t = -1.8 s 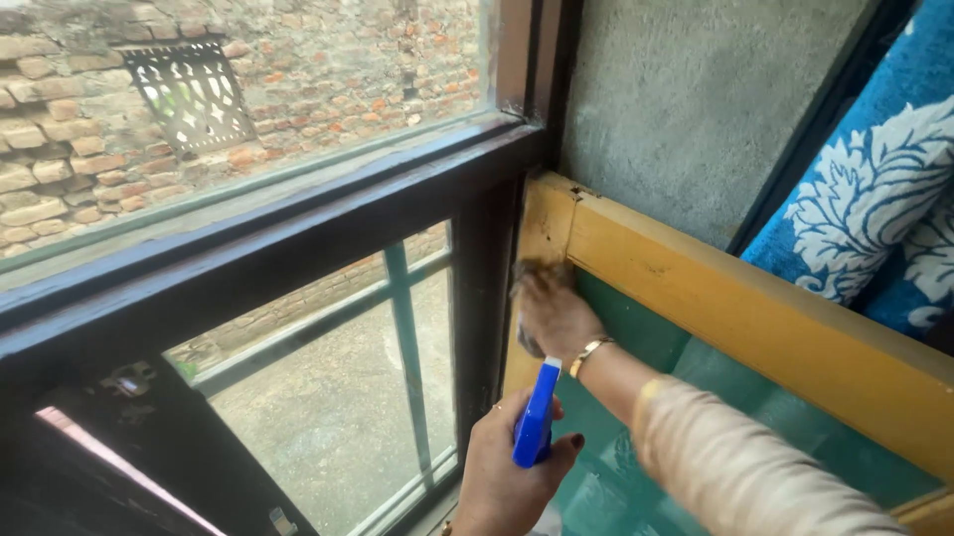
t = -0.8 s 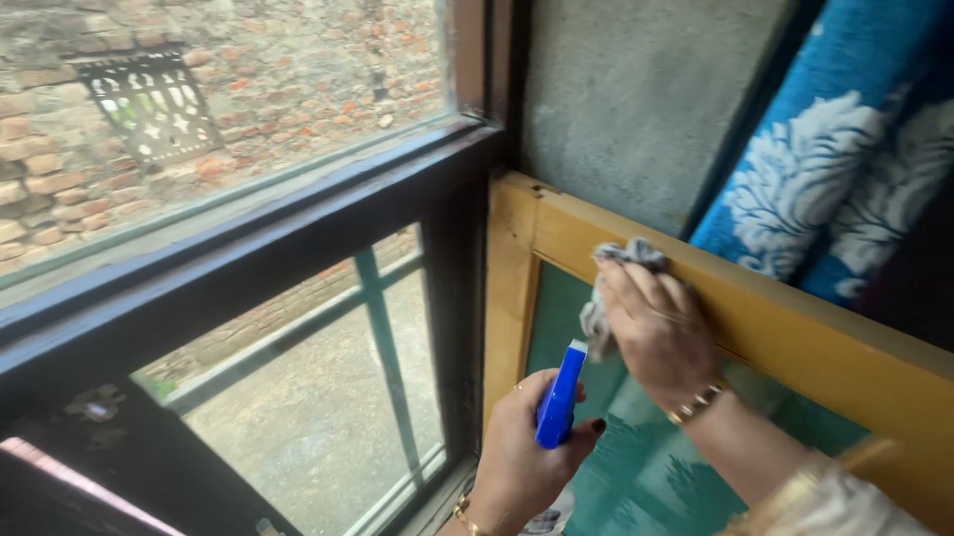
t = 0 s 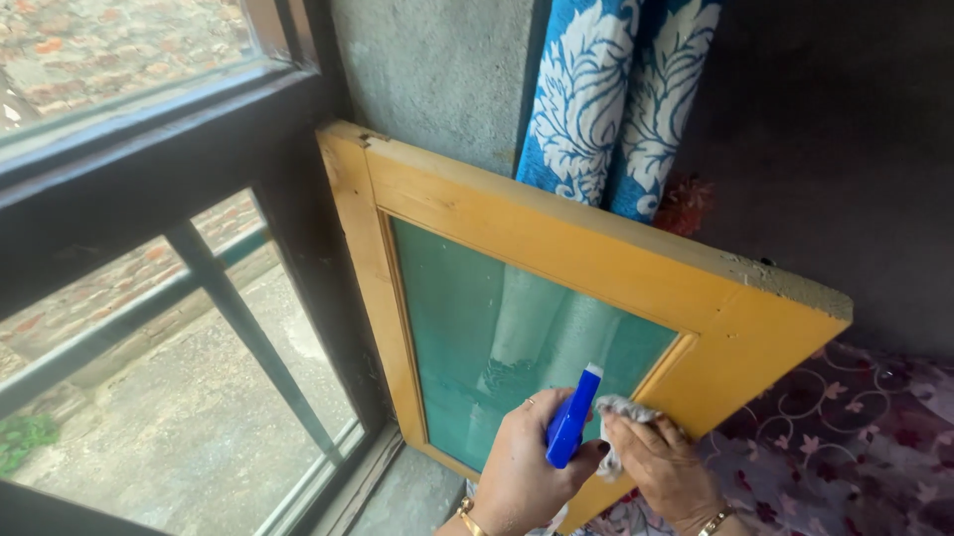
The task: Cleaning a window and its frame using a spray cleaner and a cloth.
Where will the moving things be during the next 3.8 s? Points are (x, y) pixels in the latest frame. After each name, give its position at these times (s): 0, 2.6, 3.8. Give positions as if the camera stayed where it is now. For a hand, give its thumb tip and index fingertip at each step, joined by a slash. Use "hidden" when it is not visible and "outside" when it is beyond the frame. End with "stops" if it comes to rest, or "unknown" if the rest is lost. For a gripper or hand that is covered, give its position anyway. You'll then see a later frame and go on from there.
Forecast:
clear spray bottle with blue trigger head: (559, 465) (509, 391) (469, 343)
grey cleaning cloth: (622, 427) (628, 348) (600, 293)
left hand: (599, 453)/(584, 407) (542, 376)/(521, 366) (503, 317)/(483, 300)
right hand: (629, 453)/(611, 415) (618, 354)/(629, 333) (605, 315)/(605, 298)

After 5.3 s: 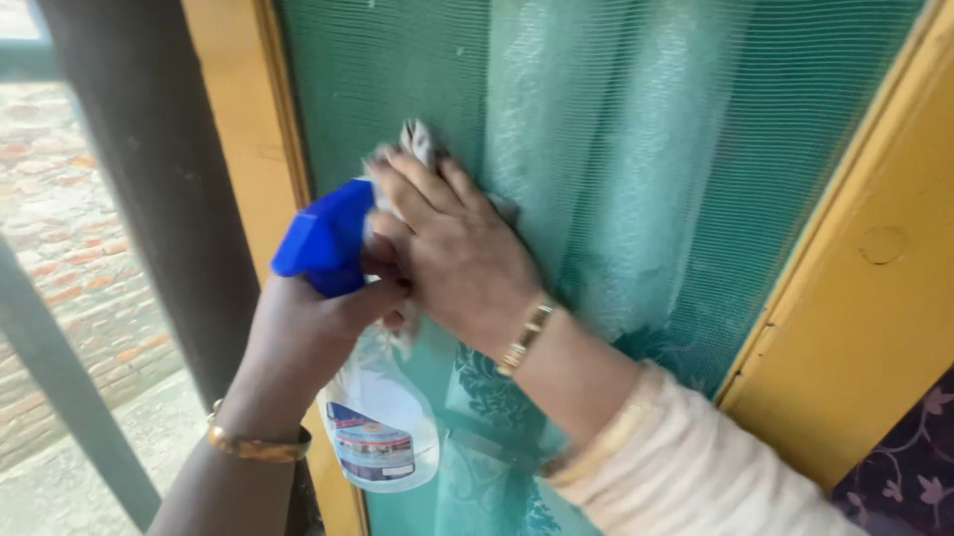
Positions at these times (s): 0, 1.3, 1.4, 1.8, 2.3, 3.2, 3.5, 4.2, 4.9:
clear spray bottle with blue trigger head: (355, 335) (304, 441) (319, 439) (362, 440) (425, 452) (326, 512) outside outside outside
grey cleaning cloth: (417, 201) (424, 375) (485, 347) (440, 345) (544, 324) (417, 386) (289, 255) (245, 344) (272, 430)
left hand: (399, 287)/(368, 191) (351, 384)/(339, 330) (379, 393)/(368, 332) (421, 409)/(411, 296) (484, 427)/(469, 319) (383, 464)/(360, 406) (318, 482)/(291, 427) (221, 502)/(183, 476) outside
right hand: (386, 258)/(377, 217) (419, 393)/(402, 360) (473, 352)/(463, 325) (404, 414)/(378, 369) (529, 352)/(499, 292) (395, 394)/(380, 352) (271, 237)/(256, 198) (232, 373)/(203, 321) (245, 478)/(232, 433)

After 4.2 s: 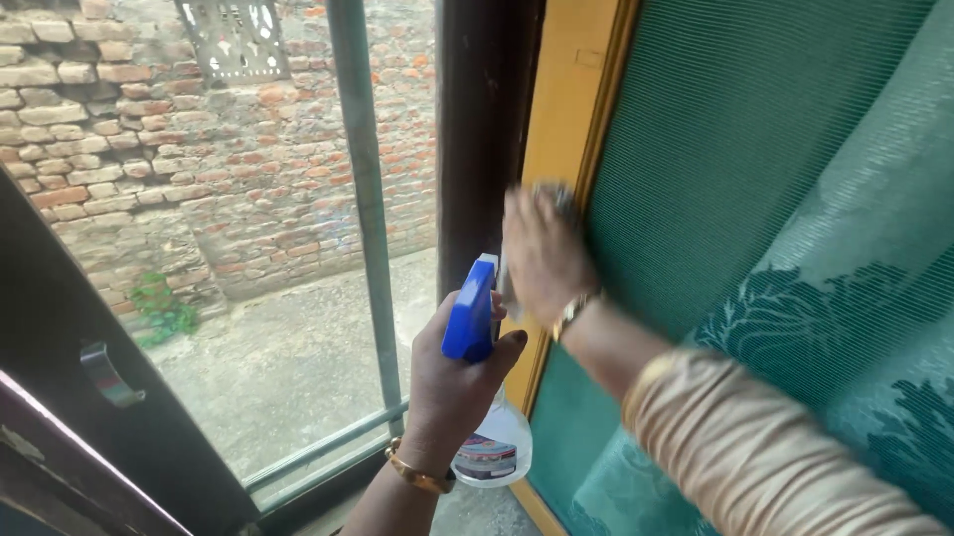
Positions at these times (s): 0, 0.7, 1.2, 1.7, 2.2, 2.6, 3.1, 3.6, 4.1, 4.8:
clear spray bottle with blue trigger head: (480, 375) (457, 424) (429, 422) (441, 318) (482, 268) (496, 219) (466, 315) (455, 355) (413, 391) (281, 480)
grey cleaning cloth: (534, 231) (523, 309) (457, 358) (466, 310) hidden hidden hidden (433, 301) hidden hidden
left hand: (523, 339)/(500, 309) (494, 395)/(472, 369) (450, 370)/(430, 361) (480, 256)/(455, 207) (516, 249)/(450, 167) (534, 241)/(451, 112) (503, 302)/(437, 216) (458, 321)/(396, 278) (405, 358)/(353, 319) (268, 440)/(227, 402)
right hand: (517, 251)/(511, 201) (494, 336)/(494, 299) (463, 366)/(448, 336) (436, 250)/(429, 220) (442, 206)/(467, 180) (436, 139)/(465, 124) (435, 241)/(450, 221) (408, 307)/(435, 292) (365, 351)/(386, 326) (223, 439)/(253, 408)

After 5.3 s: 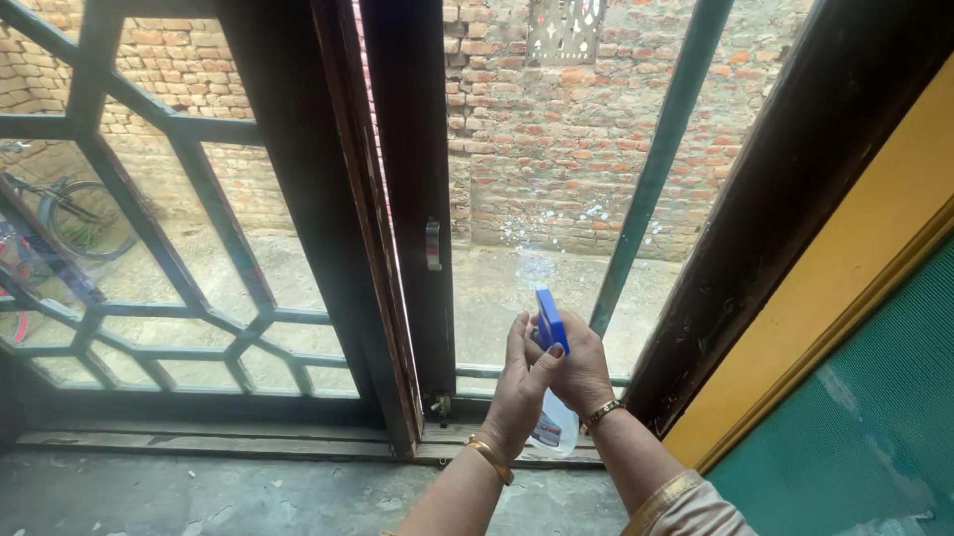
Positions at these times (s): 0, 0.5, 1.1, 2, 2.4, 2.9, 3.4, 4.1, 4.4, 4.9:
clear spray bottle with blue trigger head: (553, 377) (622, 426) (485, 431) (313, 472) (318, 483) (320, 479) (340, 470) stops
grey cleaning cloth: hidden (617, 381) hidden hidden (328, 464) (337, 449) (437, 396) (600, 365) (629, 378) (653, 360)
left hand: (557, 346)/(524, 313) (646, 400)/(608, 354) (501, 413)/(485, 381) (325, 448)/(302, 425) (327, 462)/(305, 442) (332, 465)/(293, 442) (426, 408)/(398, 362) (595, 368)/(590, 356) (613, 367)/(623, 368) (611, 342)/(610, 332)
right hand: (519, 338)/(536, 327) (600, 379)/(621, 374) (487, 419)/(482, 380) (311, 460)/(304, 424) (314, 464)/(310, 437) (339, 470)/(330, 432) (447, 417)/(450, 381) (623, 366)/(621, 349) (660, 367)/(643, 362) (666, 348)/(669, 317)

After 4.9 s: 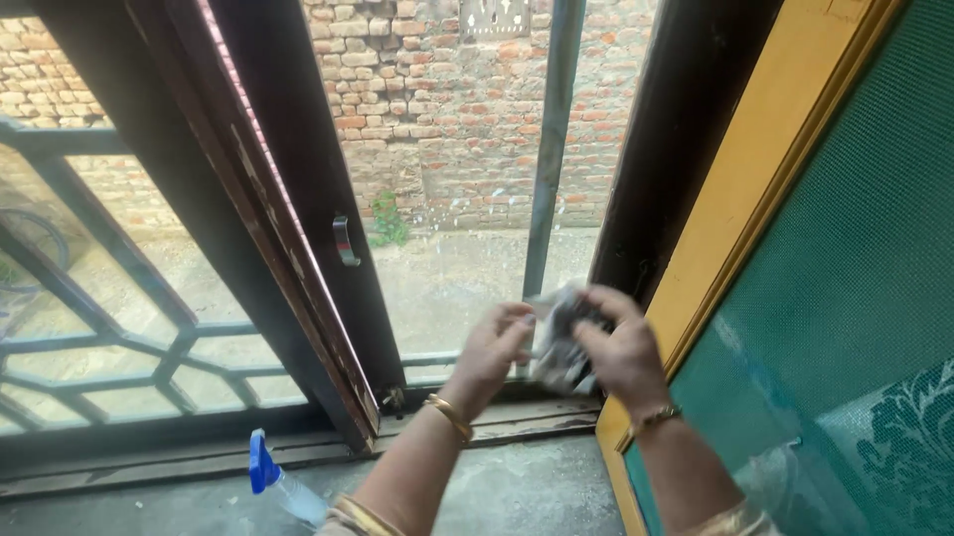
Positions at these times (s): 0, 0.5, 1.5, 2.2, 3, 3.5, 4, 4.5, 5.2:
grey cleaning cloth: (566, 337) (651, 207) (462, 288) (426, 261) outside (563, 2) outside outside (353, 162)
left hand: (527, 324)/(529, 313) (389, 242)/(339, 222) (354, 233)/(360, 248) (348, 261)/(353, 269) (343, 246)/(346, 260) (337, 246)/(344, 262) (336, 247)/(344, 265) (333, 247)/(342, 265) (339, 241)/(346, 261)
right hand: (577, 323)/(580, 292) (637, 227)/(641, 201) (473, 310)/(451, 311) (433, 274)/(419, 273) outside (532, 31)/(524, 13) outside (276, 28)/(249, 0) (346, 201)/(317, 181)

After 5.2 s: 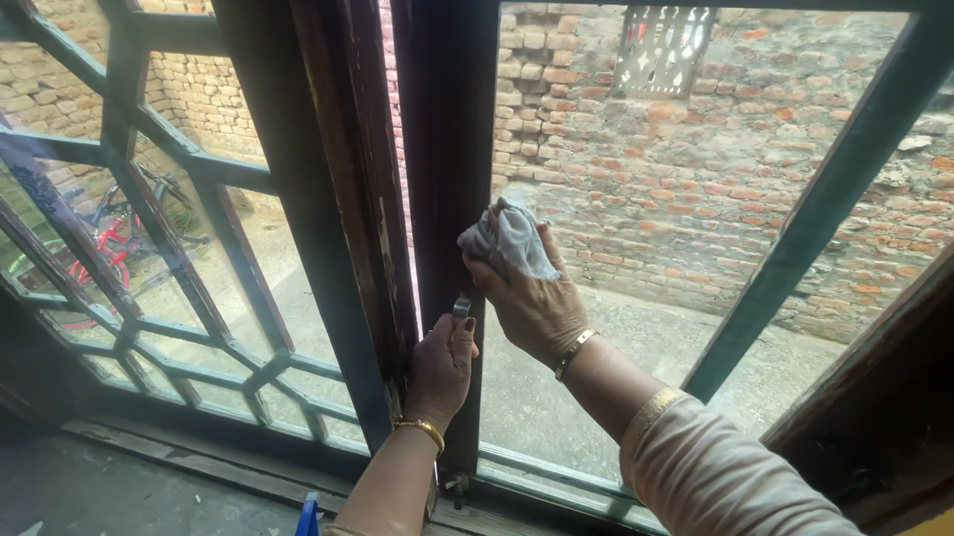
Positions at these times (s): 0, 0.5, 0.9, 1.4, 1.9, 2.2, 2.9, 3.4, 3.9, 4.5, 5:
grey cleaning cloth: (507, 241) (500, 308) (570, 369) (818, 174) (630, 321) (630, 270) (521, 422) (520, 492) (580, 446) (724, 154) (679, 344)
left hand: (470, 320)/(471, 340) (461, 320)/(466, 337) (474, 341)/(473, 337) (482, 350)/(483, 347) (480, 359)/(478, 359) (455, 367)/(475, 359) (455, 368)/(485, 356) (446, 367)/(475, 352) (445, 365)/(476, 358) (461, 345)/(482, 353) (477, 344)/(484, 341)
right hand: (489, 282)/(464, 256) (496, 339)/(464, 315) (597, 398)/(559, 383) (745, 225)/(740, 187) (628, 339)/(609, 339) (600, 301)/(577, 278) (517, 434)/(490, 412) (541, 500)/(517, 485) (597, 467)/(569, 454) (755, 167)/(735, 156) (661, 356)/(630, 334)

